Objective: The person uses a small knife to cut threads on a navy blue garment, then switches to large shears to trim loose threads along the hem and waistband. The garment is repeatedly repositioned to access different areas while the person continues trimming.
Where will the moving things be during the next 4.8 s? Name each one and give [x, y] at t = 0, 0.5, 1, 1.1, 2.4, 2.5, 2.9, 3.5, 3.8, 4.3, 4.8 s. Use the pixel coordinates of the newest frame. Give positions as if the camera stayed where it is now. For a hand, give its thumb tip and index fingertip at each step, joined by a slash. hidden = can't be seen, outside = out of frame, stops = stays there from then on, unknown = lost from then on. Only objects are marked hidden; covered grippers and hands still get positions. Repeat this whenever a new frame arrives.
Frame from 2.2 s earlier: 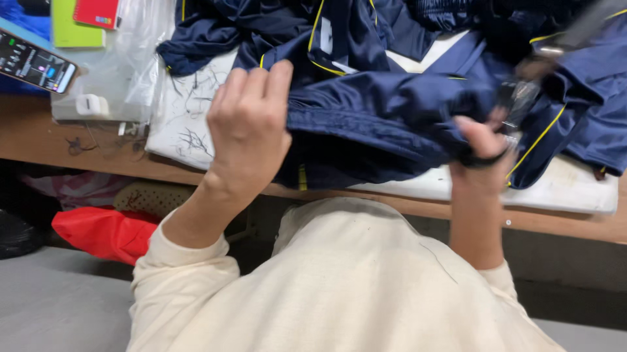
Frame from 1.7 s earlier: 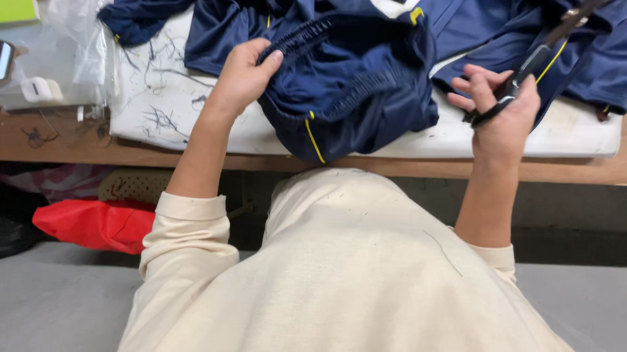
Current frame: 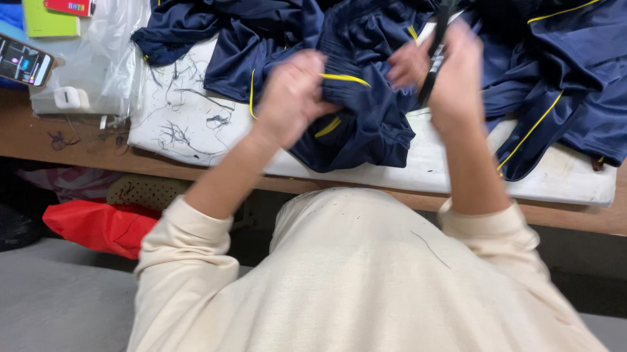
large black-handled shears: [440, 39] [513, 107] hidden hidden [376, 133] [377, 134] [377, 132] [379, 131] [380, 129] [398, 127] [381, 136]
navy track pants with yellow piping: [358, 103] [397, 142] [384, 30] [396, 81] [332, 130] [333, 131] [334, 135] [337, 133] [337, 132] [347, 124] [341, 133]
left hand: [317, 61]/[326, 68] [387, 90]/[422, 81] [228, 62]/[222, 27] [241, 113]/[236, 101] [336, 111]/[341, 100] [337, 110]/[343, 100] [342, 111]/[346, 102] [345, 110]/[353, 101] [344, 112]/[354, 99] [341, 115]/[352, 88] [350, 109]/[350, 76]
right hand: [402, 52]/[424, 45] [436, 176]/[446, 165] [596, 56]/outside [575, 56]/[605, 28] [361, 189]/[399, 161] [359, 189]/[400, 156] [355, 187]/[400, 165] [356, 181]/[398, 166] [357, 180]/[398, 167] [368, 178]/[397, 166] [355, 189]/[405, 164]

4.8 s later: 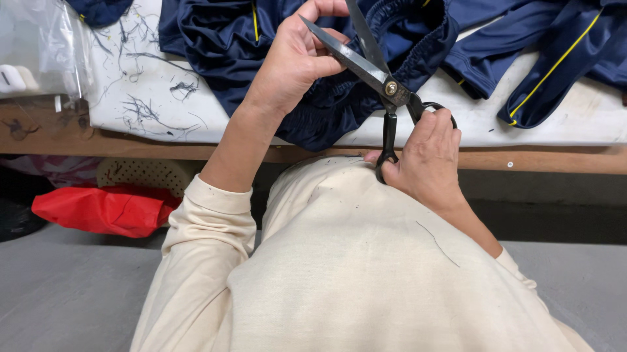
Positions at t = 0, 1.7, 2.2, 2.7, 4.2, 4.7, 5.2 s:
large black-handled shears: [391, 89] [551, 95] [617, 82] [512, 32] outside outside outside
navy track pants with yellow piping: [343, 93] outside outside outside hidden hidden hidden
navy track pants with yellow piping: hidden hidden hidden hidden [316, 61] [389, 4] [413, 47]
left hand: [352, 61]/[350, 15] outside unknown
right hand: [363, 155]/[420, 122] [504, 132]/[503, 128] [548, 131]/[538, 126] [472, 95]/[470, 91] outside outside [608, 6]/outside

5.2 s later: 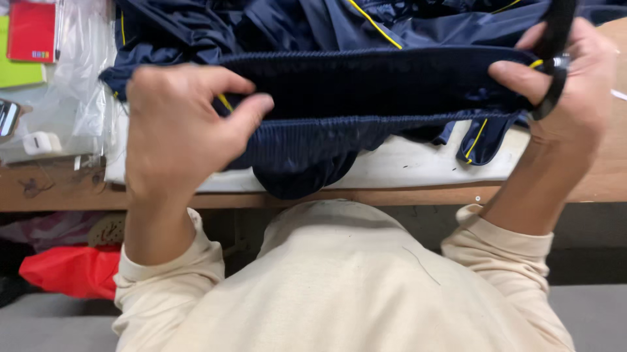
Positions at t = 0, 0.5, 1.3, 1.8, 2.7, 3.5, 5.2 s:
large black-handled shears: [556, 44] [427, 94] [375, 140] [379, 140] [374, 136] [379, 141] [476, 130]
navy track pants with yellow piping: [372, 103] [338, 140] [339, 147] [344, 147] [343, 146] [347, 144] [383, 96]
left hand: [259, 100]/[240, 88] [312, 113]/[306, 91] [343, 120]/[344, 115] [351, 119]/[351, 111] [346, 120]/[352, 113] [344, 118]/[349, 79] [382, 89]/[389, 71]
right hand: [490, 76]/[524, 52] [410, 106]/[418, 89] [358, 199]/[402, 165] [356, 196]/[401, 173] [353, 190]/[398, 167] [357, 199]/[400, 169] [444, 172]/[457, 166]

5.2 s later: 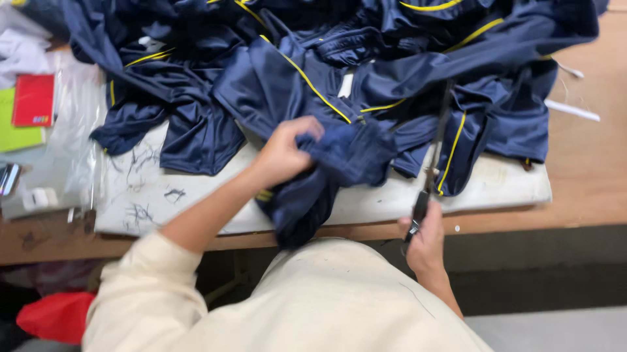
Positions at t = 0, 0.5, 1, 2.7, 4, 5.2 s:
large black-handled shears: [431, 171] [549, 185] [446, 133] hidden [382, 145] [341, 181]
navy track pants with yellow piping: [328, 152] [410, 60] outside hidden hidden hidden
navy track pants with yellow piping: hidden hidden outside [294, 90] [309, 180] [304, 193]
right hand: [404, 213]/[418, 206] [501, 220]/[501, 208] [415, 175]/[419, 171] [424, 84]/[445, 63] [352, 167]/[377, 145] [315, 239]/[359, 214]

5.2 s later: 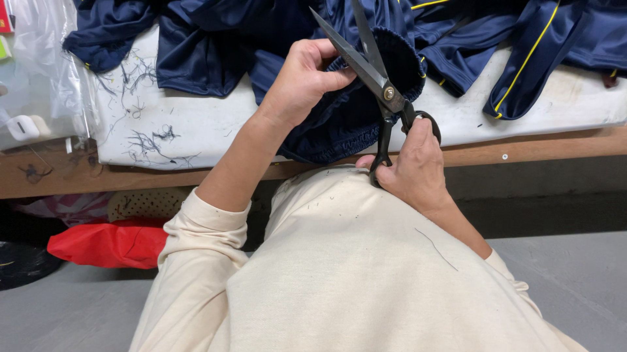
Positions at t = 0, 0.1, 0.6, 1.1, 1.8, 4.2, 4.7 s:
large black-handled shears: [389, 94] [391, 92] [412, 80] [395, 97] [389, 94] [403, 24] outside
navy track pants with yellow piping: [348, 108] [348, 107] [351, 99] [348, 111] [342, 110] outside hidden
navy track pants with yellow piping: hidden hidden hidden hidden hidden outside [322, 60]
left hand: [355, 74]/[365, 63] [356, 75]/[368, 60] [354, 75]/[367, 51] [361, 71]/[359, 26] [352, 73]/[350, 27] outside [349, 162]/[352, 158]
right hand: [354, 162]/[407, 135] [354, 159]/[408, 132] [374, 140]/[404, 130] [363, 160]/[426, 120] [357, 156]/[408, 128] [381, 81]/[381, 77] [379, 24]/[407, 0]

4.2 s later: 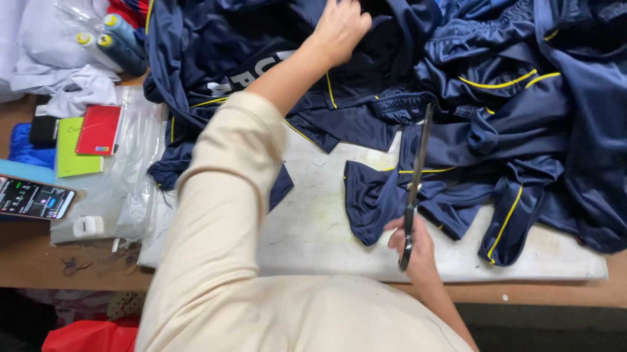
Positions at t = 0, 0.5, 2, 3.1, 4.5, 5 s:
large black-handled shears: [413, 191] [417, 158] [338, 231] [462, 224] [399, 247] [398, 243]
navy track pants with yellow piping: [338, 64] [351, 209] [369, 267] [367, 224] [373, 246] [374, 239]
left hand: [355, 37]/[372, 19] [370, 297]/[373, 293] [322, 270]/[308, 244] [318, 223]/[318, 203] [366, 230]/[373, 223] [364, 227]/[375, 218]
right hand: [397, 229]/[397, 225] [394, 184]/[414, 172] [323, 266]/[329, 230] [439, 264]/[448, 249] [379, 312]/[423, 285] [380, 298]/[416, 281]

